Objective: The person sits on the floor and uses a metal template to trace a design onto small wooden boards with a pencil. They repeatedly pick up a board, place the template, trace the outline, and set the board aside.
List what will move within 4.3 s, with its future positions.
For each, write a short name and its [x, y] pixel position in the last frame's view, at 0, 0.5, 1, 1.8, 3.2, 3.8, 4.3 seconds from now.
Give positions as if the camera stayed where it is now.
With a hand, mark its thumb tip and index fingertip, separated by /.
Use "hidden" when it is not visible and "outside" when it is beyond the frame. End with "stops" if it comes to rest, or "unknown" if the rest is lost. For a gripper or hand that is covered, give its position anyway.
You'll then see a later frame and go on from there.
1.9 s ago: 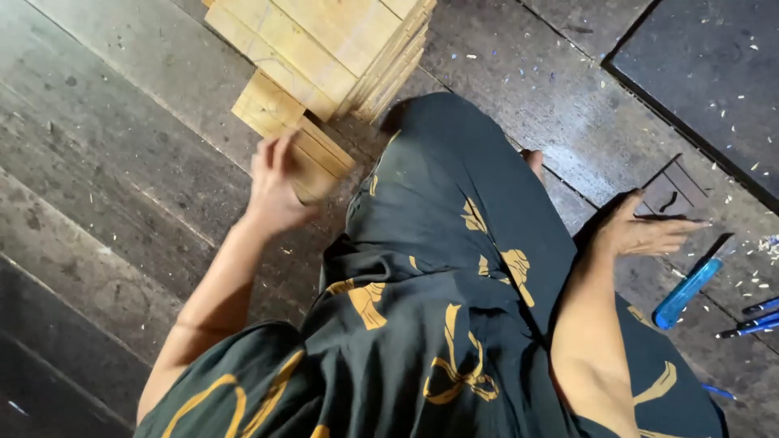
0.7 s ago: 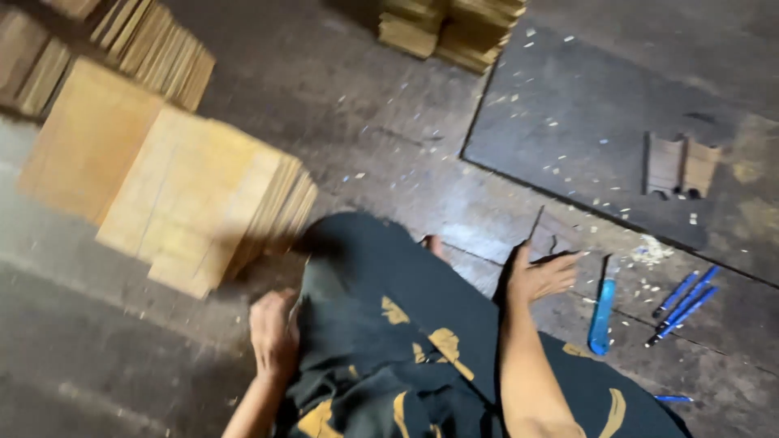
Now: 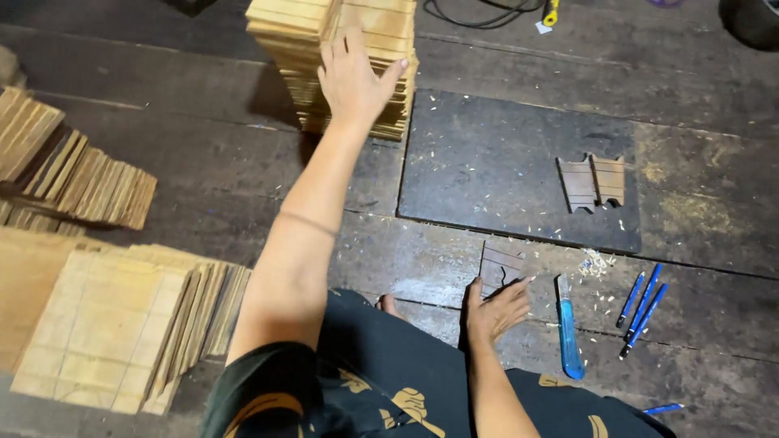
small wooden board: [375, 24] [389, 25] [434, 213] [436, 255] [426, 250] stops
brown template with cut-out: [500, 270] [503, 270] [504, 272] [500, 272] [430, 254] stops
left hand: [405, 61]/[357, 31] [416, 56]/[366, 16] [441, 259]/[411, 216] [427, 292]/[419, 255] [422, 290]/[408, 241] [417, 284]/[414, 241] [416, 282]/[418, 242]
right hand: [480, 281]/[532, 279] [481, 280]/[533, 279] [478, 281]/[530, 277] [473, 283]/[525, 279] [441, 290]/[461, 269] [440, 285]/[458, 263] [440, 283]/[457, 263]

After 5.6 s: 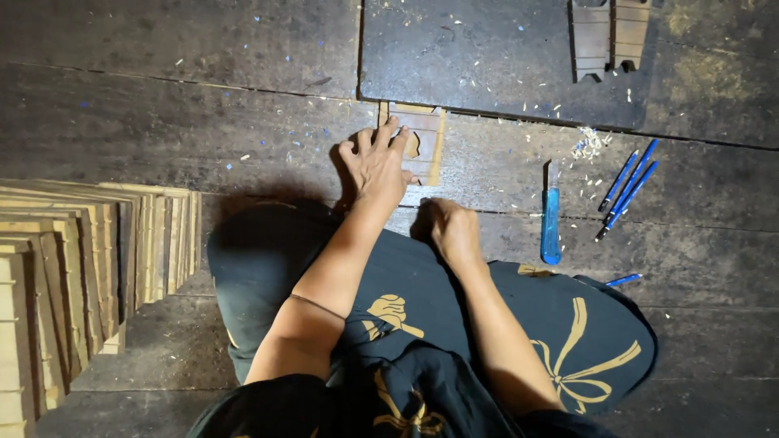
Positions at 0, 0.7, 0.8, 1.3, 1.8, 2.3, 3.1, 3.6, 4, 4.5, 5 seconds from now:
short blue pencil stub: hidden hidden hidden hidden hidden hidden hidden hidden [424, 156] [418, 139] [415, 138]
left hand: [412, 178]/[404, 132] [411, 177]/[403, 131] [410, 177]/[404, 129] [401, 146]/[402, 138] [394, 119]/[426, 27] [383, 98]/[428, 7] [379, 87]/[432, 9] [380, 98]/[429, 24] [389, 149]/[394, 139] [398, 166]/[401, 127] [393, 163]/[400, 129]
right hand: [434, 209]/[426, 205] [448, 142]/[441, 138] [444, 179]/[435, 177] [433, 212]/[430, 193] [393, 168]/[392, 140] [382, 137]/[380, 135] [384, 146]/[380, 142] [360, 206]/[381, 211] [432, 158]/[431, 152] [420, 144]/[420, 142] [422, 143]/[420, 144]

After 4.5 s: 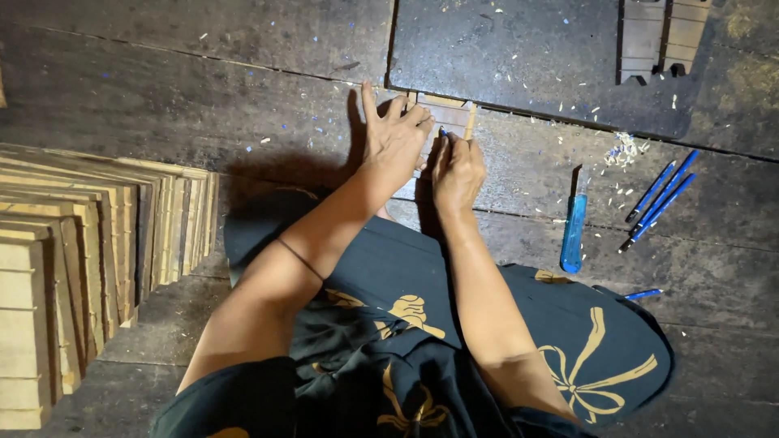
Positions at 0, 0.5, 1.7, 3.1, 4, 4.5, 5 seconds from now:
short blue pencil stub: [446, 135] [443, 135] hidden hidden [443, 154] hidden hidden
left hand: [422, 162]/[429, 122] [418, 159]/[427, 124] [414, 151]/[428, 127] [419, 143]/[432, 127] [430, 147]/[438, 127] [405, 148]/[425, 133] [426, 164]/[434, 122]
right hand: [447, 141]/[447, 139] [450, 140]/[448, 141] [466, 149]/[450, 154] [433, 150]/[435, 147] [422, 154]/[419, 159] [432, 135]/[429, 134] [455, 139]/[467, 142]

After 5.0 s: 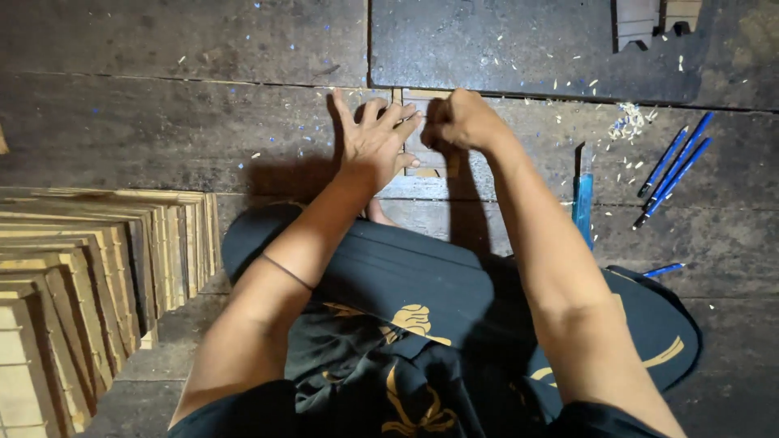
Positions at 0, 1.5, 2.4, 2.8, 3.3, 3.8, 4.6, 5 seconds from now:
small wooden board: [426, 131] [427, 136] [423, 131] [424, 131] [423, 132] [413, 137] [372, 309] outside
brown template with cut-out: [426, 131] [426, 134] [424, 130] [426, 131] [426, 131] [429, 133] [522, 193] [512, 172]
short blue pencil stub: hidden [422, 180] [422, 94] [414, 89] hidden hidden hidden hidden
left hand: [416, 162]/[419, 117] [414, 162]/[415, 117] [414, 161]/[416, 117] [416, 160]/[411, 131] [403, 149]/[410, 132] [379, 140]/[394, 116] [439, 303]/[383, 236] outside/[91, 425]
right hand: [443, 132]/[455, 135] [426, 191]/[425, 179] [430, 99]/[428, 97] [427, 98]/[424, 103] [444, 112]/[459, 109] [405, 162]/[464, 121] [500, 197]/[560, 171] [528, 179]/[574, 180]

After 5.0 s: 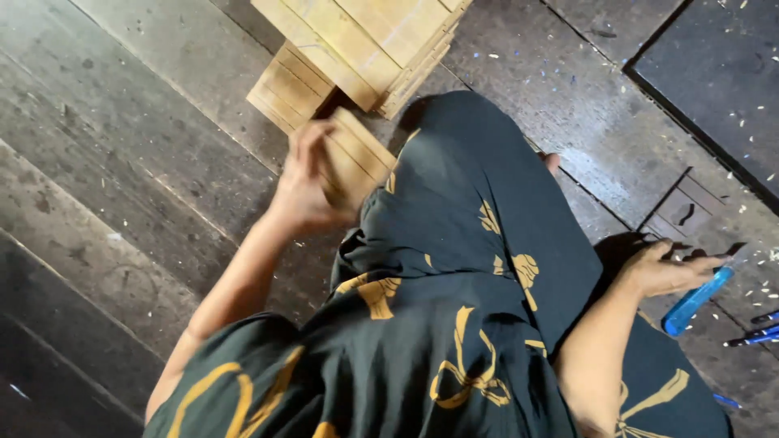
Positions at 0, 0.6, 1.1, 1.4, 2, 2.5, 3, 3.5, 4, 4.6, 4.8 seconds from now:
small wooden board: [353, 161] [303, 98] [338, 115] stops
small wooden board: hidden hidden hidden hidden hidden outside outside [624, 139] [623, 140] [634, 131] [634, 131]
brown template with cut-out: [684, 211] [684, 211] [684, 211] [684, 211] [684, 211] [684, 211] [684, 211] [682, 209] [671, 213] [609, 147] [610, 154]
short blue pencil stub: hidden hidden [752, 313] [750, 323] hidden hidden hidden [730, 320] stops
blue pencil: [766, 318] [766, 318] [766, 318] [766, 318] [766, 318] outside outside [702, 208] [681, 208] [634, 155] [617, 169]
left hand: [354, 208]/[333, 127] [316, 130]/[278, 53] [523, 202]/[521, 179] [577, 203]/[571, 179] [670, 70]/[684, 43] outside [709, 55]/outside [631, 191]/[648, 126] [610, 186]/[637, 127] [613, 139]/[623, 104] [662, 180]/[670, 172]
right hand: [678, 238]/[732, 261] [657, 249]/[710, 254] [739, 311]/[741, 305] [739, 327]/[759, 336] [764, 306]/[774, 310] outside outside [682, 216]/[712, 238] [652, 218]/[692, 235] [646, 159]/[659, 175] [617, 187]/[626, 194]

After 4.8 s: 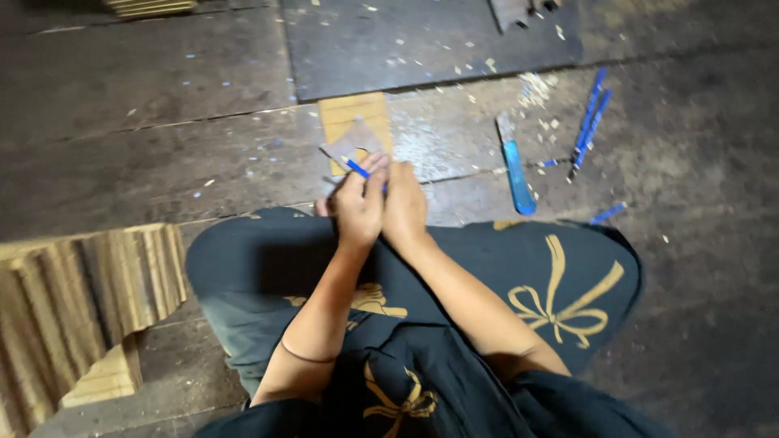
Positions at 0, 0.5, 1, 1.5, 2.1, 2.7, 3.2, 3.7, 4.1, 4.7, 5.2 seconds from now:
blue pencil: [360, 170] [448, 174] [492, 169] [491, 176] [489, 186] [487, 188] [486, 191] [469, 194] [457, 196] [441, 198] hidden
blue-handled knife: [515, 167] [496, 143] [537, 162] [473, 187] [473, 187] [485, 190] [476, 173] [459, 193] [468, 191] [453, 182] [453, 196]
left hand: [375, 165]/[377, 151] [404, 183]/[400, 149] [429, 184]/[432, 159] [439, 185]/[441, 164] [435, 188]/[444, 179] [440, 194]/[447, 211] [420, 198]/[429, 174] [427, 194]/[440, 188] [429, 193]/[440, 200] [403, 190]/[404, 176] [414, 196]/[425, 203]
right hand: [373, 180]/[384, 177] [486, 167]/[509, 140] [536, 137]/[506, 142] [453, 190]/[451, 154] [452, 186]/[447, 154] [456, 191]/[451, 164] [459, 175]/[452, 153] [435, 193]/[428, 165] [441, 193]/[433, 167] [437, 187]/[429, 159] [427, 196]/[421, 169]

